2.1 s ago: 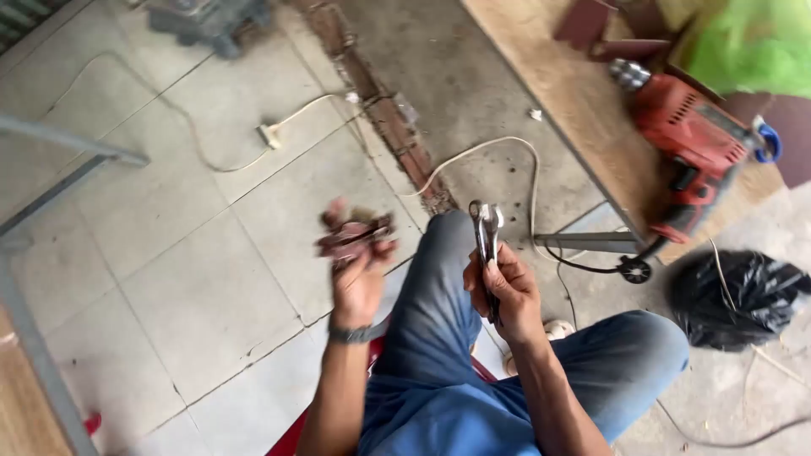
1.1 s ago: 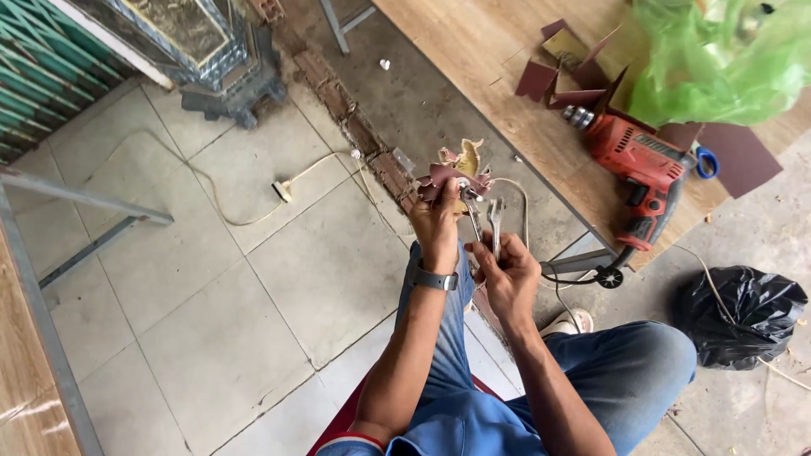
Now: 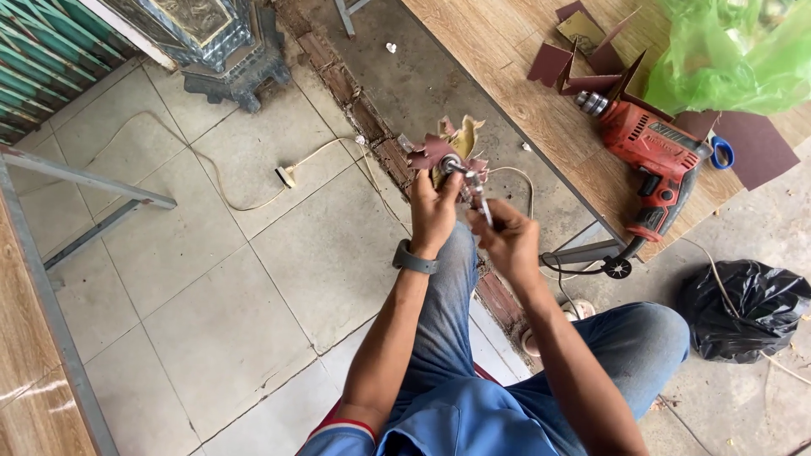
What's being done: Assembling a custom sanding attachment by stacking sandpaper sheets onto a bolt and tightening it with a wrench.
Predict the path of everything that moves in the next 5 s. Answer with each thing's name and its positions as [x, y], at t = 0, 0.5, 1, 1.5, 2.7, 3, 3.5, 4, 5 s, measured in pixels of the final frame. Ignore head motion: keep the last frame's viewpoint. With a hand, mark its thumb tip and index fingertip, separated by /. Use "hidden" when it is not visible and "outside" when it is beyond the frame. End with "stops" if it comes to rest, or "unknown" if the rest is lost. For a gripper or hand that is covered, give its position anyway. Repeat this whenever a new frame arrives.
sandpaper stack on a bolt: [449, 160] [573, 203] [562, 247] [466, 159] [480, 174] [491, 179] [489, 181] [484, 187] [488, 214]
ring-end combination wrench: [476, 203] [505, 171] [530, 183] [536, 230] [499, 228] [495, 226] [490, 231] [482, 236] [544, 235]
double open-end wrench: [485, 213] [527, 230] [542, 173] [573, 237] [528, 236] [520, 246] [508, 245] [498, 242] [557, 254]
left hand: [458, 175]/[443, 158] [552, 224]/[571, 204] [546, 256]/[572, 249] [465, 176]/[470, 165] [466, 189]/[470, 184] [476, 163]/[490, 166] [470, 163]/[485, 177] [483, 160]/[503, 180] [461, 208]/[474, 203]
right hand: [468, 212]/[468, 211] [528, 231]/[519, 228] [546, 201]/[534, 204] [544, 220]/[521, 230] [494, 223]/[482, 244] [491, 222]/[479, 255] [490, 227]/[481, 263] [480, 228]/[477, 269] [539, 237]/[530, 253]

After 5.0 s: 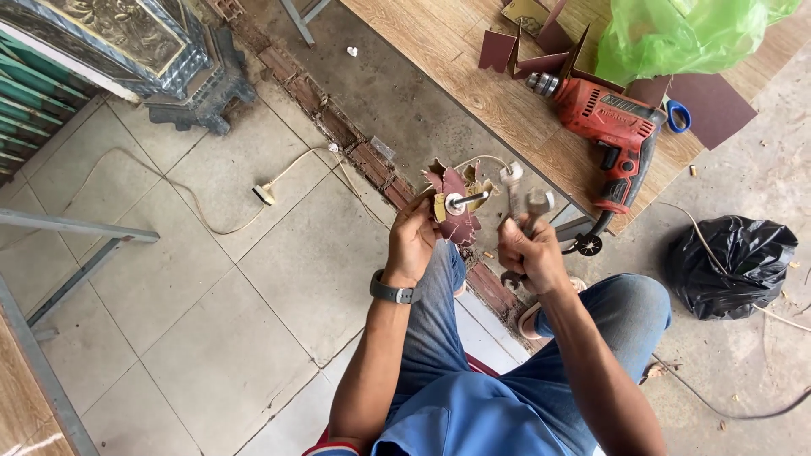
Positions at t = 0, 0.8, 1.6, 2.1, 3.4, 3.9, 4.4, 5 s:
sandpaper stack on a bolt: [454, 204] [482, 204] [420, 176] [427, 178] [440, 187] [447, 206] [471, 219] [446, 200]
ring-end combination wrench: [512, 217] [509, 234] [556, 182] [472, 190] [480, 208] [496, 201] [479, 153] [495, 239]
double open-end wrench: [527, 234] [506, 252] [539, 223] [489, 229] [488, 248] [525, 224] [485, 152] [508, 252]
left hand: [427, 201]/[438, 194] [478, 211]/[455, 182] [415, 177]/[403, 176] [416, 182]/[409, 182] [419, 191]/[419, 178] [428, 202]/[433, 183] [469, 203]/[466, 217] [428, 178]/[435, 170]
right hand: [507, 219]/[501, 237] [496, 203]/[512, 221] [533, 185]/[524, 190] [495, 186]/[490, 185] [499, 213]/[493, 207] [513, 189]/[503, 189] [476, 174]/[473, 166] [451, 266]/[450, 253]

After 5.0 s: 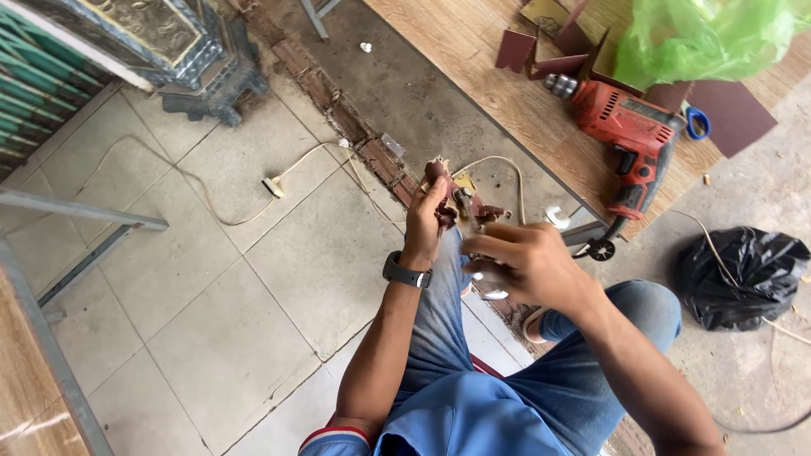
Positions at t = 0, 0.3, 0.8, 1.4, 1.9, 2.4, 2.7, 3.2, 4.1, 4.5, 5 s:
sandpaper stack on a bolt: [456, 200] [449, 197] [447, 193] [448, 189] [455, 189] [459, 190] [454, 179] [437, 161] [384, 176] [396, 180] [409, 181]
ring-end combination wrench: [507, 241] [508, 210] [513, 202] [513, 205] [522, 204] [521, 201] [517, 195] [536, 118] [504, 48] [517, 40] [514, 36]
double open-end wrench: [520, 255] [556, 235] [528, 244] [527, 244] [534, 245] [533, 238] [519, 240] [564, 136] [509, 95] [527, 94] [527, 94]
left hand: [439, 177]/[446, 169] [433, 184]/[437, 167] [425, 188]/[444, 185] [454, 202]/[448, 197] [461, 205]/[452, 216] [455, 204]/[455, 208] [440, 187]/[454, 195] [418, 181]/[437, 177] [381, 187]/[376, 171] [386, 181]/[384, 183] [397, 186]/[397, 186]
right hand: [461, 266]/[461, 253] [532, 218]/[536, 212] [549, 204]/[536, 199] [543, 207]/[533, 201] [557, 209]/[545, 201] [557, 200]/[543, 194] [554, 197]/[538, 189] [556, 119]/[552, 122] [489, 102]/[505, 71] [520, 91]/[515, 65] [491, 88]/[492, 66]

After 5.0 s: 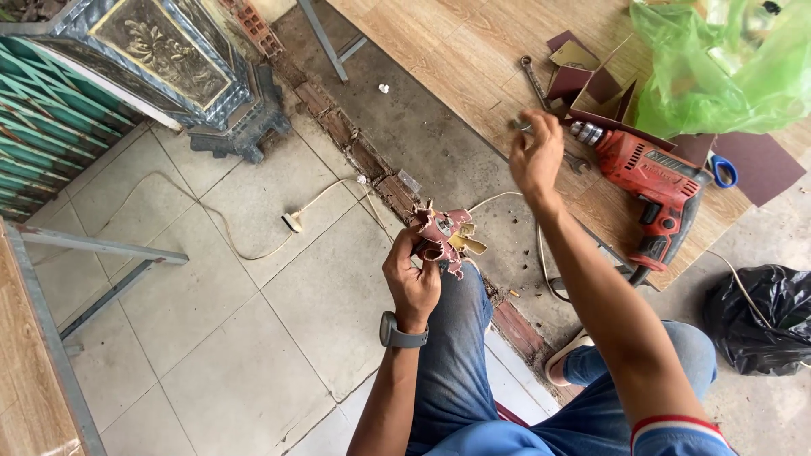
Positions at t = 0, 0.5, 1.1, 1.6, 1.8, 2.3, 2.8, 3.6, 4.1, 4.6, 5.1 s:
sandpaper stack on a bolt: [445, 236] [480, 255] [544, 234] [561, 226] [572, 222] [575, 227] [570, 228] [575, 231] [570, 233] [569, 238] [563, 238]
left hand: [432, 240]/[432, 240] [472, 242]/[479, 248] [539, 243]/[537, 231] [550, 225]/[546, 235] [559, 232]/[554, 223] [557, 243]/[553, 226] [535, 247]/[544, 234] [522, 246]/[546, 228] [526, 249]/[547, 224] [526, 253]/[546, 224] [517, 251]/[532, 233]
right hand: [518, 137]/[519, 117] [488, 250]/[486, 243] [543, 227]/[539, 229] [568, 223]/[565, 218] [572, 220]/[570, 218] [572, 221]/[575, 223] [571, 223]/[570, 225] [574, 228]/[573, 228] [567, 228]/[566, 226] stops

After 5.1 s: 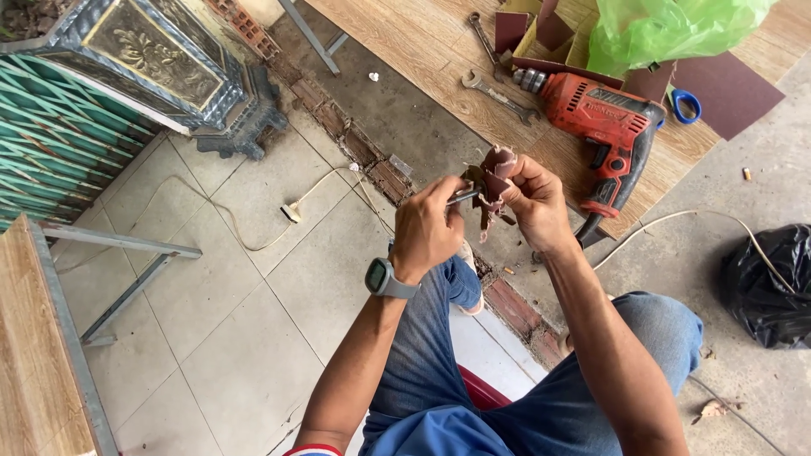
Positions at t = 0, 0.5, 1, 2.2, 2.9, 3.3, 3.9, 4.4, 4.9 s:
sandpaper stack on a bolt: [494, 187] [494, 188] [477, 192] [436, 184] [443, 177] [442, 172] [448, 168] stops
left hand: [451, 206]/[466, 187] [475, 206]/[474, 199] [458, 203]/[458, 190] [423, 189]/[421, 187] [441, 190]/[433, 186] [439, 180]/[441, 174] [440, 173]/[438, 167] [428, 166]/[437, 174] [432, 164]/[437, 175]
right hand: [491, 180]/[493, 180] [492, 184]/[494, 184] [472, 191]/[481, 194] [434, 163]/[435, 190] [442, 155]/[450, 196] [441, 154]/[451, 200] [444, 146]/[453, 191] [448, 140]/[453, 183] [450, 140]/[456, 185]

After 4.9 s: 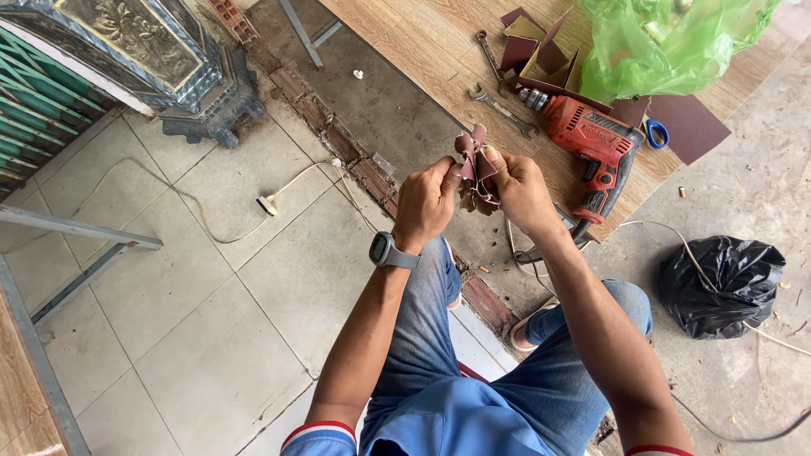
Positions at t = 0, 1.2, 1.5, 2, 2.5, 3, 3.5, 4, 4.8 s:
sandpaper stack on a bolt: [475, 168] [481, 164] [479, 165] [483, 165] [483, 165] [485, 167] [486, 169] [487, 168] [492, 174]
left hand: [460, 168]/[459, 178] [464, 170]/[463, 160] [471, 173]/[462, 167] [463, 169]/[461, 173] [457, 172]/[453, 176] [458, 176]/[467, 169] [448, 178]/[464, 165] stops
right hand: [478, 148]/[478, 188] [479, 142]/[477, 189] [480, 143]/[480, 189] [486, 144]/[484, 188] [479, 143]/[477, 188] [483, 144]/[481, 188] [485, 144]/[483, 192] [495, 146]/[490, 189] [493, 151]/[490, 196]

